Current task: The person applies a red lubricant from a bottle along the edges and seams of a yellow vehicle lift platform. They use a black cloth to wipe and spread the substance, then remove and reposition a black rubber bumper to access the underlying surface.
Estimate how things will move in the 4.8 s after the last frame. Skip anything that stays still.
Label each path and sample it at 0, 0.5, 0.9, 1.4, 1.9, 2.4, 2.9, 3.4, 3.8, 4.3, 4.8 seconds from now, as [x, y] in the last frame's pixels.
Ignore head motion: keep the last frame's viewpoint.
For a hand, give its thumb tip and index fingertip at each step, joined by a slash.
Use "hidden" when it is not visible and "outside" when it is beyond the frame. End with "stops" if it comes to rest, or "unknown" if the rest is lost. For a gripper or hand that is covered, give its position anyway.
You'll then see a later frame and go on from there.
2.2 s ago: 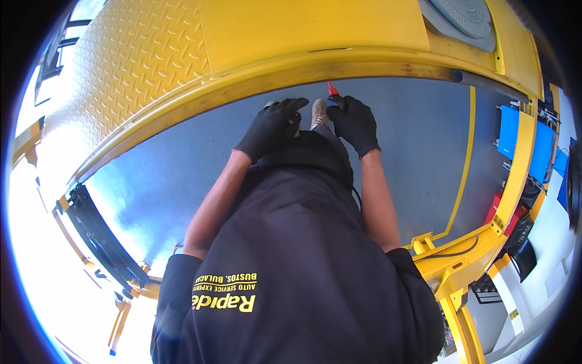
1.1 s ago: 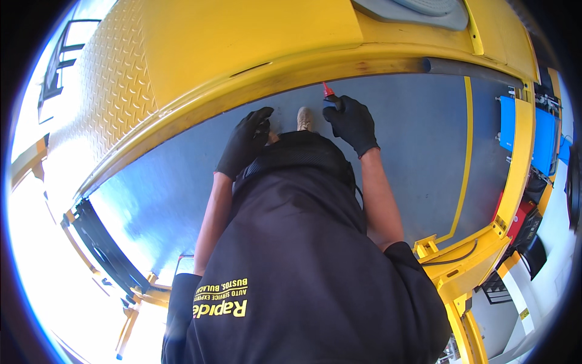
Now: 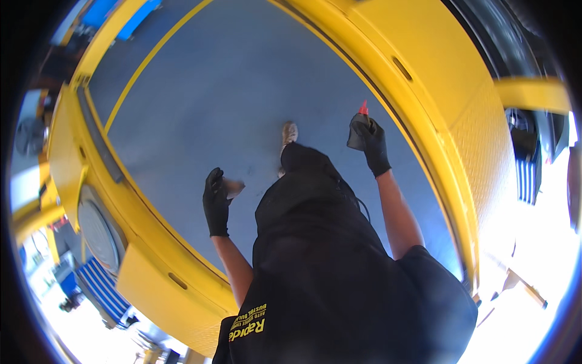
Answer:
black squeeze bottle with red nozzle: [359, 130] [390, 162] [398, 162] [393, 153] [389, 144] [385, 137] [380, 131] [375, 122] [370, 116] [369, 113] [359, 98]
dirty brown-black cloth: [232, 187] [265, 137] [291, 118] [288, 110] [282, 115] [279, 120] [274, 121] [265, 124] [259, 123] [257, 117] [248, 115]
left hand: [223, 182]/[219, 169] [260, 125]/[263, 112] [291, 103]/[292, 94] [286, 96]/[290, 89] [279, 101]/[281, 94] [275, 105]/[277, 98] [269, 107]/[271, 98] [260, 109]/[262, 102] [253, 110]/[254, 102] [251, 104]/[253, 97] [241, 104]/[244, 95]
right hand: [357, 124]/[355, 122] [391, 155]/[388, 155] [398, 159]/[396, 166] [392, 150]/[392, 158] [388, 141]/[389, 150] [384, 134]/[386, 145] [380, 126]/[383, 139] [374, 118]/[376, 130] [370, 111]/[373, 126] [368, 107]/[370, 123] [356, 91]/[360, 107]

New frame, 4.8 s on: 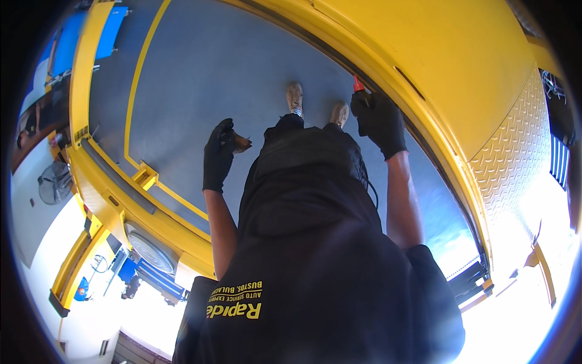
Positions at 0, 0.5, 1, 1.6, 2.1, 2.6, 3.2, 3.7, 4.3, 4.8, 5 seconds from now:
black squeeze bottle with red nozzle: [362, 104] [278, 60] [184, 63] [158, 84] [150, 162] [148, 210] [151, 230] [150, 253] [134, 246] [146, 252] [147, 254]
dirty brown-black cloth: [240, 144] [216, 106] [194, 91] [183, 97] [169, 155] [163, 204] [150, 243] [151, 268] [139, 249] stops
left hand: [229, 135]/[230, 121] [199, 100]/[200, 86] [176, 80]/[179, 66] [180, 105]/[173, 111] [157, 159]/[158, 156] [165, 211]/[163, 205] [148, 245]/[147, 238] [152, 277]/[150, 263] [137, 246]/[143, 245] [140, 249]/[148, 252] [138, 248]/[149, 255]
right hand: [357, 98]/[364, 113] [266, 67]/[273, 58] [178, 69]/[183, 62] [142, 84]/[152, 87] [142, 169]/[148, 166] [147, 213]/[147, 212] [158, 237]/[155, 231] [151, 251]/[152, 256] [131, 247]/[135, 245] [135, 247]/[137, 244] [138, 243]/[137, 239]

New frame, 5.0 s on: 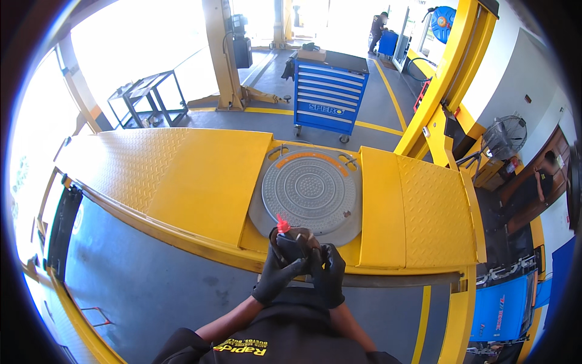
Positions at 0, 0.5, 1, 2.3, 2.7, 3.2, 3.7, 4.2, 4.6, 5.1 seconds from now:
black squeeze bottle with red nozzle: [289, 246] [295, 255] [294, 259] [221, 223] [224, 223] stops
dirty brown-black cloth: [306, 244] [312, 251] [308, 269] [246, 210] stops
left hand: [302, 261]/[291, 236] [309, 271]/[303, 238] [307, 274]/[308, 255] [231, 226]/[229, 218] [234, 228]/[232, 219] stops
right hand: [314, 251]/[316, 255] [322, 253]/[321, 262] [306, 270]/[309, 260] [285, 227]/[288, 202] [289, 229]/[292, 206] [291, 230]/[295, 209] [302, 218]/[304, 202] [305, 204]/[315, 182] [305, 202]/[317, 182] [305, 208]/[315, 188]

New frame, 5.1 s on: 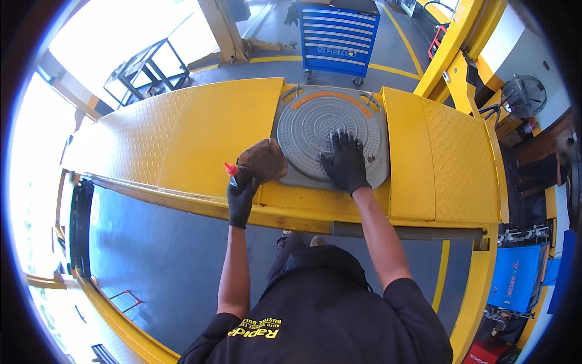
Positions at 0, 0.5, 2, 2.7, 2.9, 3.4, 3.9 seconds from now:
black squeeze bottle with red nozzle: [241, 177] [260, 177] [318, 234] [312, 242] [325, 246] [321, 263] [340, 225]
dirty brown-black cloth: [265, 161] [281, 164] [329, 206] [320, 219] [334, 217] [334, 231] [352, 202]
left hand: [253, 179]/[251, 173] [274, 182]/[274, 177] [303, 224]/[321, 219] [321, 240]/[331, 233] [327, 246]/[342, 238] [326, 265]/[341, 253] [348, 238]/[344, 225]
right hand: [327, 154]/[336, 133] [319, 172]/[325, 150] [323, 218]/[327, 188] [322, 231]/[319, 209] [330, 226]/[328, 212] [322, 243]/[314, 234] [347, 201]/[337, 195]

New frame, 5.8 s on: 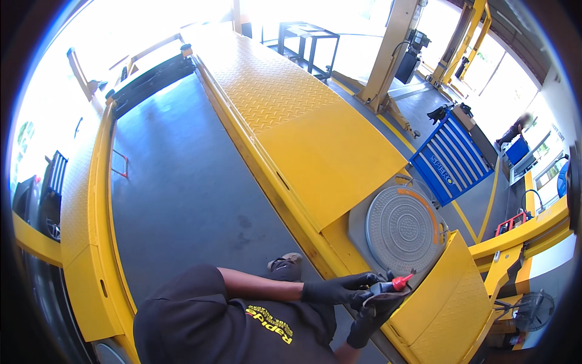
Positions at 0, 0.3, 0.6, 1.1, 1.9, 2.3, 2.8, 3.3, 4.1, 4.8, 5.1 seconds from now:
black squeeze bottle with red nozzle: [373, 294] [373, 298] [374, 296] [374, 281] [371, 301] [364, 304] [362, 310] [360, 311] [358, 289] [323, 240] [283, 194]
dirty brown-black cloth: [389, 299] [397, 301] [408, 305] [402, 311] [400, 307] [388, 308] [395, 308] [387, 310] [376, 293] [354, 235] [284, 183]
left hand: [368, 299]/[384, 284] [365, 306]/[379, 294] [366, 299]/[381, 285] [368, 276]/[381, 265] [375, 302]/[386, 295] [371, 306]/[387, 290] [360, 325]/[379, 309] [358, 327]/[379, 314] [362, 295]/[364, 296] [325, 236]/[334, 241] [270, 195]/[277, 187]
right hand: [375, 304]/[399, 282] [389, 304]/[399, 292] [407, 319]/[416, 299] [401, 310]/[411, 294] [399, 308]/[409, 295] [378, 302]/[383, 293] [387, 309]/[385, 297] [374, 313]/[376, 299] [363, 297]/[375, 277] [349, 232]/[347, 222] [274, 186]/[273, 175]

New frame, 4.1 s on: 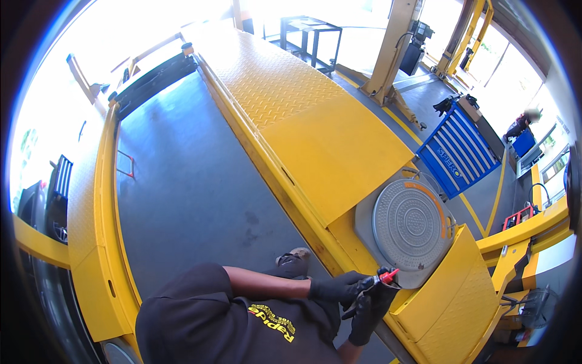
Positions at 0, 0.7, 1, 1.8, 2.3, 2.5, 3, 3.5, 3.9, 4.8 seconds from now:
black squeeze bottle with red nozzle: [365, 286] [329, 236] [288, 190] [202, 174] [207, 177] [208, 182] [210, 183] [210, 175] [207, 178] [212, 170]
dirty brown-black cloth: [383, 289] [360, 231] [289, 178] [208, 169] [214, 170] [211, 171] [213, 165] stops
left hand: [369, 291]/[371, 292] [331, 232]/[340, 237] [275, 191]/[282, 182] [195, 178]/[202, 171] [205, 180]/[208, 173] [203, 185]/[206, 178] [204, 185]/[209, 179] [204, 179]/[208, 172] [202, 184]/[204, 177] [203, 176]/[209, 167]
right hand: [369, 294]/[382, 274] [355, 228]/[353, 218] [279, 182]/[278, 171] [203, 173]/[198, 169] [209, 170]/[206, 171] [207, 173]/[203, 172] [207, 167]/[205, 166] [211, 166]/[209, 163] [213, 159]/[205, 154] [208, 165]/[204, 159]

